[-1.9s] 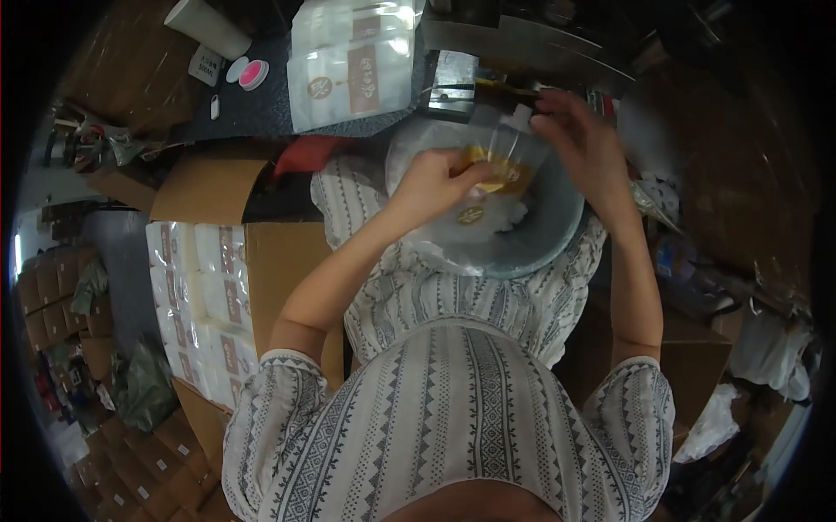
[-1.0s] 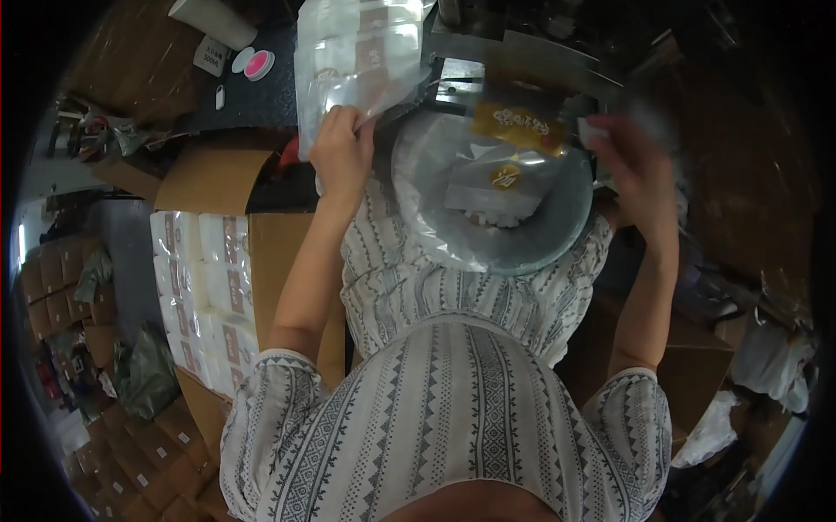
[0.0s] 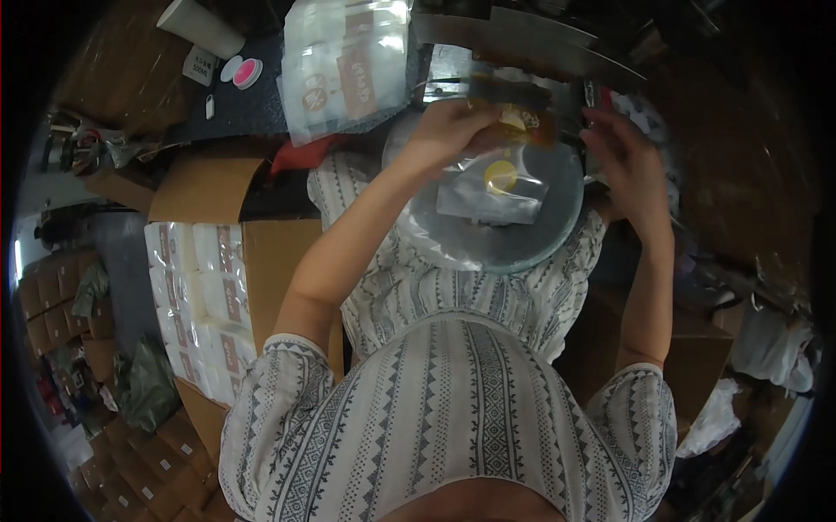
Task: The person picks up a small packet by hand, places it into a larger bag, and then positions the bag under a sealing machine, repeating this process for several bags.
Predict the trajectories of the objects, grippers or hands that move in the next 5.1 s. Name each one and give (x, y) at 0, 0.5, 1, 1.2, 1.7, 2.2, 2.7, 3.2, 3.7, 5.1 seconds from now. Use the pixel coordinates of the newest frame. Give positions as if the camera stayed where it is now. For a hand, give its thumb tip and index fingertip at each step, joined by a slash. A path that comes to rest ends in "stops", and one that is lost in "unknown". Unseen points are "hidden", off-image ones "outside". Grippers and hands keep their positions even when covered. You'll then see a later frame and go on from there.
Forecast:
clear pouch with gold label: (342, 94) (349, 107) (429, 145) (451, 157) (501, 179) (503, 159) (502, 151) hidden hidden hidden
clear pouch with gold label: hidden hidden hidden hidden hidden (344, 82) (347, 112) (413, 138) (500, 165) hidden
white plastic spout: hidden hidden (513, 128) (513, 134) (537, 126) hidden hidden hidden hidden hidden
white plastic spout: hidden hidden hidden hidden hidden hidden hidden (534, 128) (519, 90) hidden
left hand: (498, 111)/(497, 124) (383, 125)/(372, 106) (411, 158)/(411, 150) (466, 180)/(462, 173) (502, 174)/(498, 174) (496, 117)/(498, 131) (376, 132)/(367, 108) (415, 146)/(413, 139) (496, 135)/(493, 143) (502, 105)/(501, 120)
right hand: (589, 136)/(594, 112) (627, 141)/(630, 132) (519, 138)/(528, 127) (514, 138)/(523, 128) (549, 122)/(550, 114) (625, 134)/(631, 120) (628, 138)/(624, 115) (558, 137)/(550, 117) (579, 124)/(576, 104) (589, 145)/(594, 116)

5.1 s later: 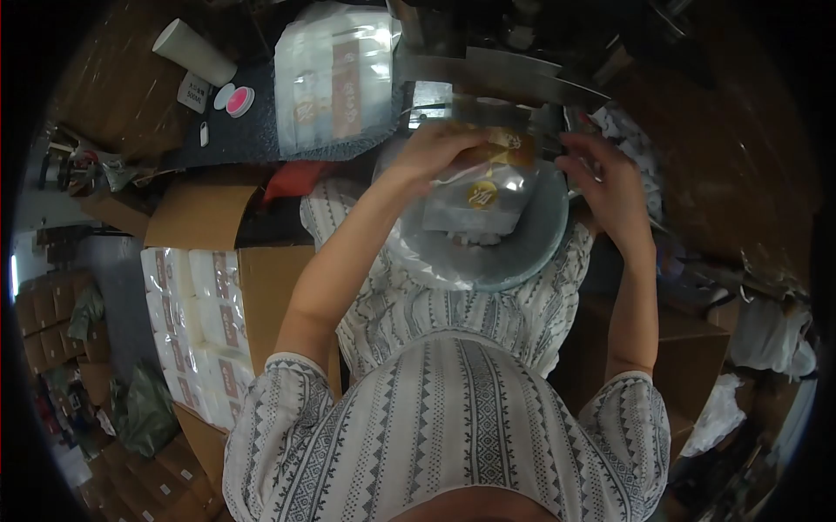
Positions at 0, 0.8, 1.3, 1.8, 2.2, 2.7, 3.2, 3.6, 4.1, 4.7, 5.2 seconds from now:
clear pouch with gold label: (333, 107) (373, 165) (487, 175) (484, 170) (484, 170) hidden hidden hidden hidden hidden hidden
clear pouch with gold label: hidden hidden (335, 100) (330, 106) (333, 124) (356, 156) (415, 166) (484, 190) (487, 174) hidden hidden
clear pouch with gold label: hidden hidden hidden hidden hidden hidden hidden (333, 92) (332, 98) (410, 167) (484, 178)
white plastic spout: hidden (480, 147) (483, 138) (486, 130) (489, 123) hidden hidden hidden hidden hidden hidden
white plastic spout: hidden hidden hidden hidden hidden (615, 142) (508, 153) (500, 116) hidden hidden hidden
left hand: (483, 128)/(484, 142) (384, 173)/(384, 166) (480, 132)/(481, 143) (367, 85)/(348, 59) (379, 158)/(362, 126) (362, 171)/(362, 165) (411, 176)/(411, 169) (478, 163)/(476, 168) (390, 127)/(357, 95) (412, 186)/(413, 178) (476, 134)/(478, 147)
right hand: (568, 160)/(571, 132) (493, 159)/(483, 137) (565, 164)/(568, 139) (612, 174)/(617, 165) (596, 167)/(601, 159) (604, 156)/(607, 137) (514, 165)/(512, 135) (540, 149)/(545, 125) (587, 138)/(590, 131) (488, 164)/(481, 143) (592, 170)/(595, 155)

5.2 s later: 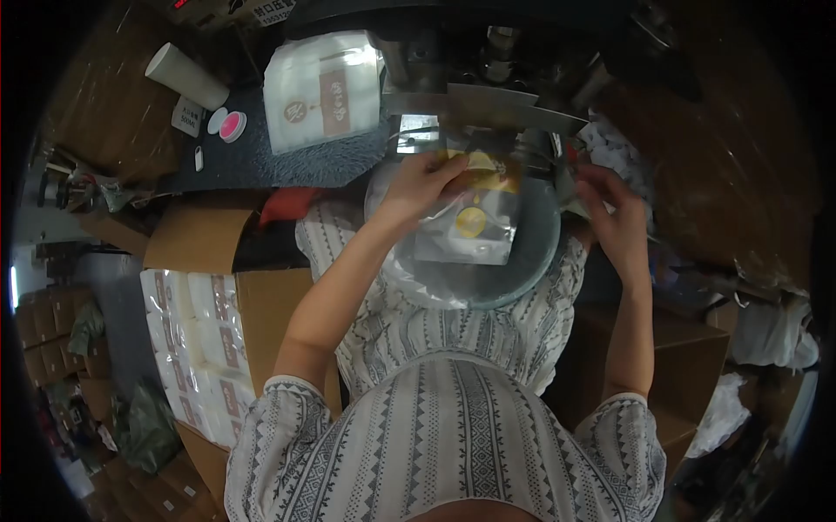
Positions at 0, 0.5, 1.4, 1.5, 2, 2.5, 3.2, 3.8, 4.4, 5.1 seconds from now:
clear pouch with gold label: (323, 104) (324, 119) (363, 191) (385, 191) (472, 216) (474, 193) hidden hidden hidden hidden
clear pouch with gold label: hidden hidden hidden hidden (330, 135) (329, 135) (321, 131) (364, 195) (466, 224) (472, 193)
white plastic spout: hidden hidden (596, 166) (551, 175) (485, 143) hidden hidden hidden hidden hidden
white plastic spout: hidden hidden hidden hidden hidden hidden (711, 498) (533, 227) (489, 169) (481, 157)
left hand: (463, 157)/(466, 168) (361, 106)/(333, 79) (382, 201)/(380, 195) (400, 206)/(399, 200) (468, 199)/(466, 205) (385, 148)/(349, 119) (369, 177)/(357, 144) (352, 209)/(353, 200) (457, 223)/(455, 226) (365, 153)/(348, 130)
right hand: (579, 187)/(582, 172) (607, 186)/(613, 176) (589, 173)/(597, 158) (549, 187)/(549, 164) (529, 173)/(532, 146) (577, 163)/(577, 152) (717, 495)/(710, 502) (530, 234)/(545, 218) (495, 192)/(497, 164) (576, 158)/(576, 140)

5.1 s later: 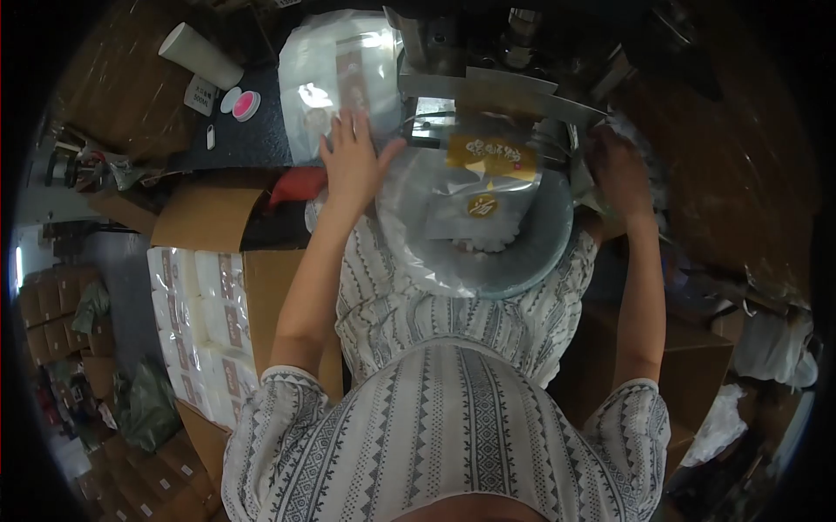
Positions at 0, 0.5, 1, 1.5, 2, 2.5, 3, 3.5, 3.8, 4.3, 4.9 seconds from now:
clear pouch with gold label: (340, 117) (364, 169) (482, 208) (486, 183) (486, 183) hidden hidden hidden hidden hidden hidden
clear pouch with gold label: hidden hidden (339, 115) (339, 120) (395, 175) (478, 210) (487, 179) (487, 179) hidden hidden hidden
clear pouch with gold label: hidden hidden hidden hidden hidden hidden (340, 89) (337, 137) (336, 164) (421, 189) (487, 184)
white plastic spout: hidden (586, 157) (499, 137) (497, 128) (494, 120) hidden hidden hidden hidden hidden hidden
white plastic spout: hidden hidden hidden hidden (535, 167) (509, 142) hidden hidden hidden hidden hidden
left hand: (380, 135)/(363, 112) (379, 184)/(377, 178) (476, 190)/(471, 203) (379, 127)/(362, 109) (398, 184)/(398, 182) (482, 196)/(481, 201) (411, 108)/(409, 117) (377, 115)/(346, 89) (356, 171)/(352, 154) (427, 207)/(429, 199) (482, 142)/(483, 149)
right hand: (592, 151)/(593, 134) (588, 168)/(591, 156) (526, 167)/(531, 139) (617, 178)/(614, 158) (533, 181)/(542, 156) (517, 171)/(526, 136) (633, 199)/(639, 179) (614, 173)/(616, 155) (623, 165)/(629, 156) (496, 187)/(502, 168) (569, 160)/(570, 146)

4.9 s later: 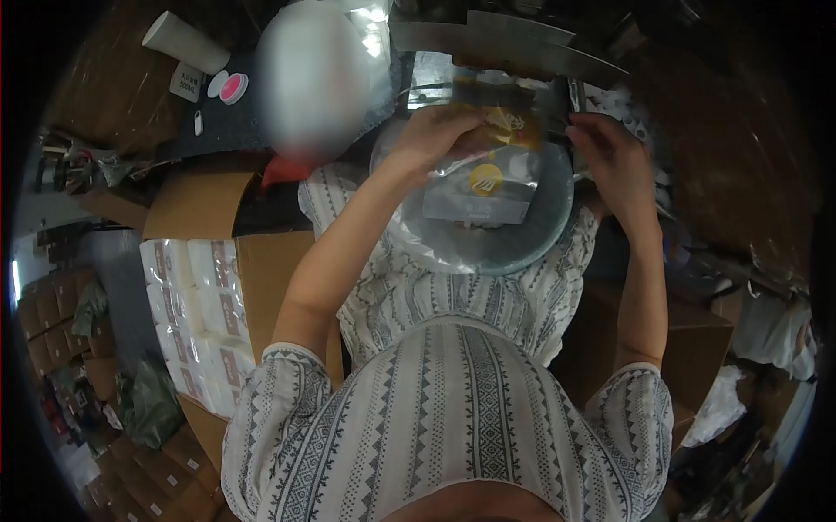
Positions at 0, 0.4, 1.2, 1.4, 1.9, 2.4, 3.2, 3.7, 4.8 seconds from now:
clear pouch with gold label: hidden (329, 100) (450, 162) (485, 159) (486, 155) (486, 155) hidden hidden hidden
clear pouch with gold label: hidden hidden (329, 89) (329, 89) (332, 106) (331, 120) (484, 154) (487, 153) hidden
clear pouch with gold label: hidden hidden hidden hidden hidden hidden (323, 92) (326, 114) (487, 154)
white plastic spout: hidden hidden (507, 128) (504, 126) (497, 122) (490, 118) hidden hidden hidden
left hand: (480, 113)/(481, 121) (390, 125)/(361, 96) (456, 175)/(452, 170) (479, 122)/(480, 133) (373, 128)/(355, 99) (354, 130)/(345, 126) (483, 110)/(486, 123) (363, 136)/(349, 116) (482, 120)/(484, 131)
right hand: (573, 132)/(573, 118) (603, 131)/(602, 127) (501, 150)/(503, 118) (562, 131)/(568, 103) (597, 120)/(598, 104) (538, 130)/(546, 124) (572, 127)/(577, 108) (599, 124)/(601, 103) (564, 136)/(567, 109)

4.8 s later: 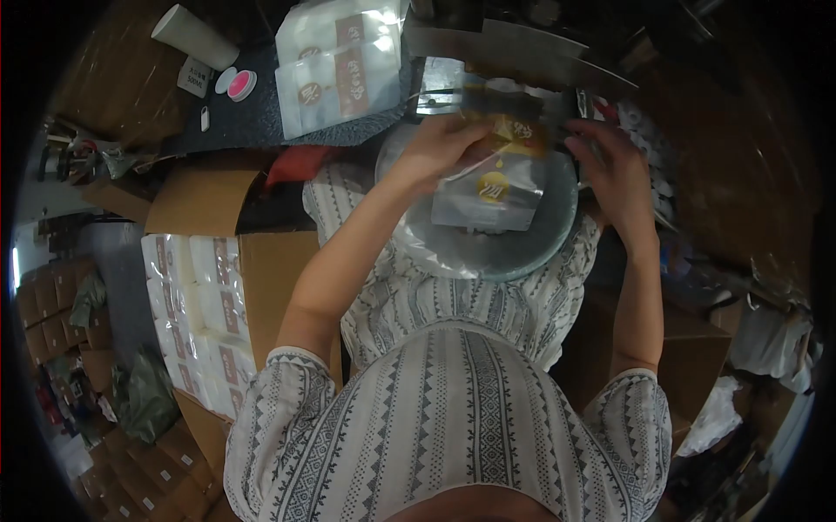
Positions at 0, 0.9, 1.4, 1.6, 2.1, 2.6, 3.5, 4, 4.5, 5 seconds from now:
clear pouch with gold label: (337, 89) (333, 118) (418, 161) (480, 186) (495, 165) (495, 165) hidden hidden hidden hidden
clear pouch with gold label: hidden hidden (334, 113) (334, 113) (332, 116) (398, 158) (494, 161) hidden hidden hidden
clear pouch with gold label: hidden hidden hidden hidden hidden (339, 89) (341, 106) (428, 153) (496, 166) (492, 167)
white plastic spout: hidden (483, 139) (475, 152) (505, 119) hidden hidden hidden hidden hidden hidden
left hand: (492, 127)/(492, 138) (351, 120)/(345, 114) (418, 174)/(419, 165) (473, 170)/(472, 164) (403, 104)/(385, 89) (399, 168)/(398, 162) (375, 125)/(371, 110) (441, 185)/(440, 175) (483, 122)/(484, 129) (357, 54)/(345, 25)
right hand: (572, 147)/(575, 120) (489, 148)/(487, 126) (488, 151)/(485, 128) (533, 136)/(530, 116) (615, 154)/(615, 137) (489, 155)/(499, 124) (629, 157)/(630, 141) (490, 164)/(497, 144) (624, 170)/(626, 157) (631, 177)/(642, 176)

